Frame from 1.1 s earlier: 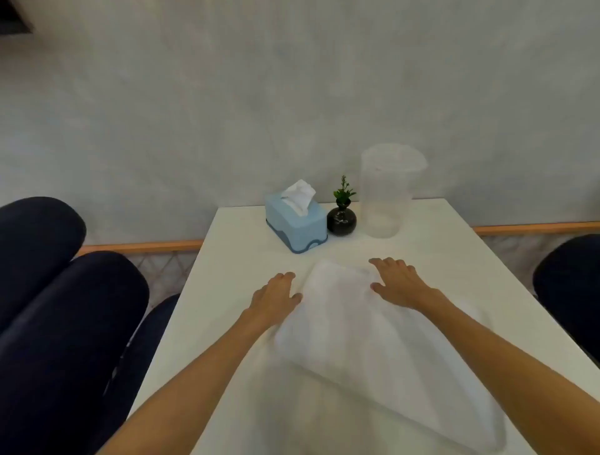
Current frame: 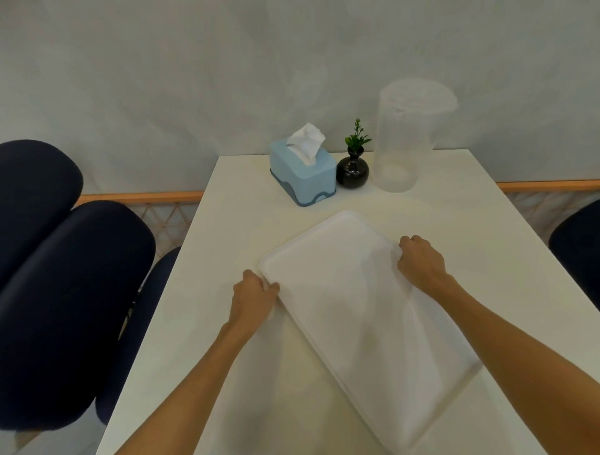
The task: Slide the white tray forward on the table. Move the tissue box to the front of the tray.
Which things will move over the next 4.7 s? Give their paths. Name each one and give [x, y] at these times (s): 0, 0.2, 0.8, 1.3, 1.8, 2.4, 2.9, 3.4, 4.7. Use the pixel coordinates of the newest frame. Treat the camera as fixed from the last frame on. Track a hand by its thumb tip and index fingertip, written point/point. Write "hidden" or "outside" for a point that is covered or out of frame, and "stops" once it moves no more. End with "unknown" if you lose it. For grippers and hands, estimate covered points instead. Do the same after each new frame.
white rectangular tray: [371, 322] [362, 321] [270, 298] [261, 291] [274, 279] stops
light blue tissue box: [303, 172] [303, 172] [303, 172] [303, 172] [303, 172] [303, 172] [303, 170] [275, 173] [254, 158]
left hand: [277, 283]/[264, 286] [290, 311]/[280, 308] [200, 270]/[200, 268] [190, 261]/[190, 255] [229, 168]/[227, 162] [273, 133]/[260, 126] [276, 140]/[271, 137] [240, 160]/[241, 165] [220, 145]/[214, 148]
right hand: [412, 255]/[407, 253] [410, 263]/[407, 264] [330, 271]/[334, 263] [314, 261]/[321, 258] [324, 196]/[328, 193] [317, 169]/[331, 159] [307, 170]/[327, 164] [292, 161]/[301, 160] [276, 145]/[290, 144]

